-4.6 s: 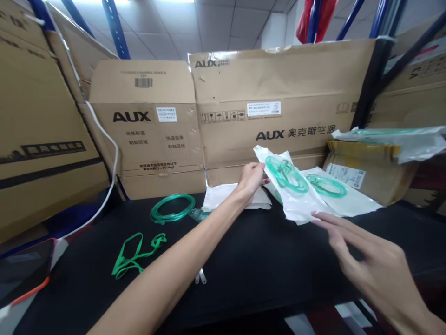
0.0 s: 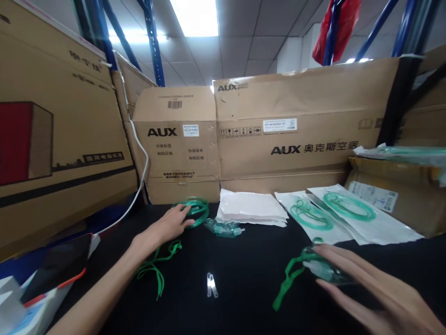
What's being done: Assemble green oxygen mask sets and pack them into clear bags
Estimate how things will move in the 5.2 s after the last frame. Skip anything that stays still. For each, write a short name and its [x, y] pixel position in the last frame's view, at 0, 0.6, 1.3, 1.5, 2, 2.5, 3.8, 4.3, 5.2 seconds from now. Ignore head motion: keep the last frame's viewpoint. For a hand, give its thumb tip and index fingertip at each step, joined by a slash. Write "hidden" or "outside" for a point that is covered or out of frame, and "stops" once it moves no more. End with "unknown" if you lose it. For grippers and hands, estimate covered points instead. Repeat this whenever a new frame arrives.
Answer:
translucent green oxygen mask: hidden [293, 273] [296, 275] [298, 267] [300, 261] [294, 279] [302, 254] [287, 266] [284, 276]
green elastic strap: hidden [277, 285] [280, 283] [282, 282] [289, 283] [280, 311] [159, 249] [164, 251] [164, 251]
left hand: [199, 209]/[196, 207] [270, 294]/[273, 268] [270, 292]/[277, 297] [268, 293]/[275, 302] [269, 290]/[276, 293] [282, 301]/[282, 275] [143, 236]/[150, 228] [272, 278]/[276, 247] [280, 294]/[285, 280]

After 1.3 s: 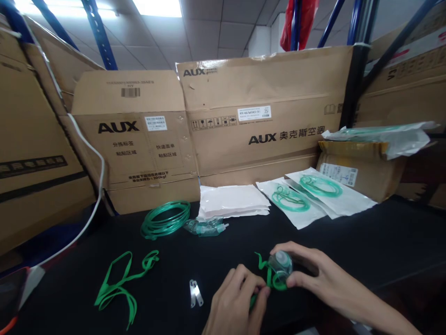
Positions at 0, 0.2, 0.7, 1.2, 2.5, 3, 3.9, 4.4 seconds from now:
translucent green oxygen mask: [281, 265] [282, 256] [283, 250] [279, 270] [285, 242] [271, 258] [269, 270] [267, 271]
green elastic strap: [266, 277] [268, 275] [273, 276] [268, 306] [126, 271] [124, 276] stops
left hand: [258, 288]/[265, 291] [256, 290]/[263, 297] [256, 287]/[263, 288] [269, 295]/[268, 269] [99, 261]/[110, 248] [257, 275]/[259, 241] [267, 291]/[270, 275] [258, 281]/[267, 292]
right hand: [282, 277]/[270, 254] [282, 264]/[270, 246] [283, 254]/[274, 237] [279, 285]/[272, 262] [282, 249]/[281, 234] [281, 264]/[266, 250] [274, 278]/[265, 259] [274, 288]/[261, 264]

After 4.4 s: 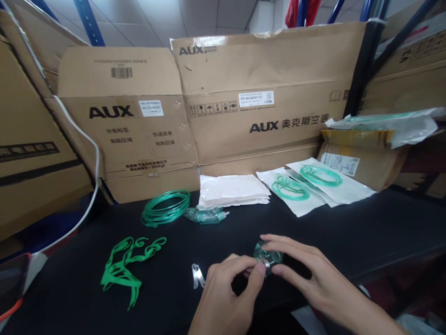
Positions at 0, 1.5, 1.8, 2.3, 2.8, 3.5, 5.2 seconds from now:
translucent green oxygen mask: [267, 256] [266, 259] [266, 259] [265, 259] [267, 248] [226, 217] [216, 218]
metal nose clip: [266, 264] [264, 264] [264, 264] [264, 263] [239, 266] [206, 269] [206, 269]
left hand: [259, 264]/[267, 275] [259, 277]/[269, 273] [257, 273]/[268, 279] [259, 274]/[269, 279] [247, 272]/[255, 277] [199, 222]/[192, 200] [289, 281]/[288, 272]
right hand: [273, 271]/[261, 249] [273, 263]/[256, 243] [273, 264]/[254, 244] [276, 268]/[255, 250] [274, 254]/[264, 234] [237, 225]/[229, 211] unknown

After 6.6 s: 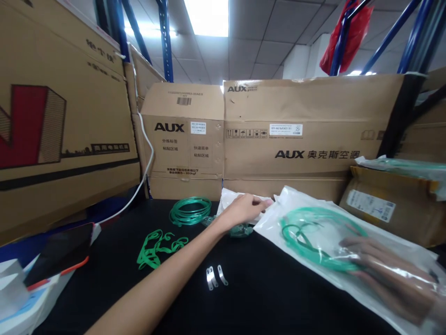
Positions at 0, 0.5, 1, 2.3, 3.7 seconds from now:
clear bag with white backing: [341, 251] [328, 262] [250, 210] [255, 206] [255, 206]
coiled green tubing: [323, 238] [308, 246] [322, 267] [294, 284] [271, 293]
translucent green oxygen mask: [310, 228] [299, 235] [299, 243] [304, 250] [307, 301]
green elastic strap: [307, 238] [295, 247] [302, 254] [278, 256] [283, 264]
left hand: [272, 203]/[266, 212] [263, 205]/[254, 215] [231, 188]/[227, 190] [258, 237]/[258, 223] [256, 323]/[277, 317]
right hand: [352, 267]/[342, 258] [338, 276]/[326, 267] [338, 294]/[326, 287] [324, 275]/[311, 265] outside/[299, 294]

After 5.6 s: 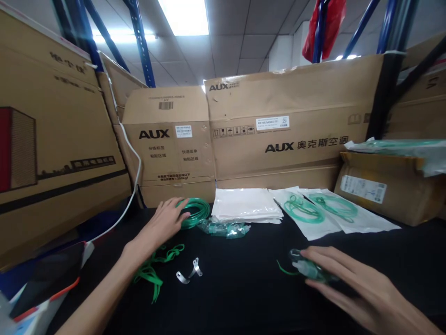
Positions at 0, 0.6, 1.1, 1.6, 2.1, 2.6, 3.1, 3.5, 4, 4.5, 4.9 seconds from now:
translucent green oxygen mask: [310, 266] [282, 267] [287, 279] [287, 280] [294, 261] [296, 258] [291, 267] [312, 249] [300, 256] [280, 265] [274, 271]
green elastic strap: [286, 270] [269, 269] [265, 267] [266, 268] [266, 264] [261, 263] [247, 259] [259, 259] [155, 250] [140, 262] [140, 262]
left hand: [194, 207]/[193, 203] [261, 258]/[266, 254] [271, 284]/[275, 276] [267, 278]/[274, 289] [266, 275]/[271, 268] [259, 274]/[262, 280] [270, 279]/[273, 292] [252, 260]/[259, 267] [152, 238]/[155, 242] [248, 268]/[248, 247] [265, 283]/[267, 282]
right hand: [318, 283]/[303, 254] [289, 265]/[279, 252] [286, 296]/[279, 269] [289, 298]/[278, 270] [292, 274]/[288, 253] [295, 272]/[289, 253] [296, 273]/[290, 254] [310, 255]/[309, 240] [299, 267]/[297, 247] [293, 292]/[278, 270] [290, 291]/[277, 274]

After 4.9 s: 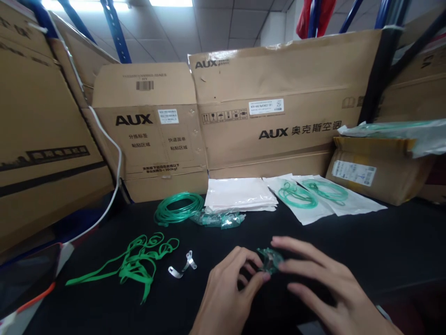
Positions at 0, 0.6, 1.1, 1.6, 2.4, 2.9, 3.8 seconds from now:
left hand: [261, 273]/[264, 272] [261, 279]/[269, 277] [256, 282]/[267, 281] [255, 281]/[273, 273] [262, 283]/[271, 284] [262, 279]/[269, 288] [259, 277]/[270, 284]
right hand: [288, 279]/[274, 264] [273, 284]/[256, 253] [277, 278]/[259, 256] [273, 282]/[261, 255] [272, 270]/[259, 258] [274, 278]/[255, 260] [277, 277]/[257, 263]

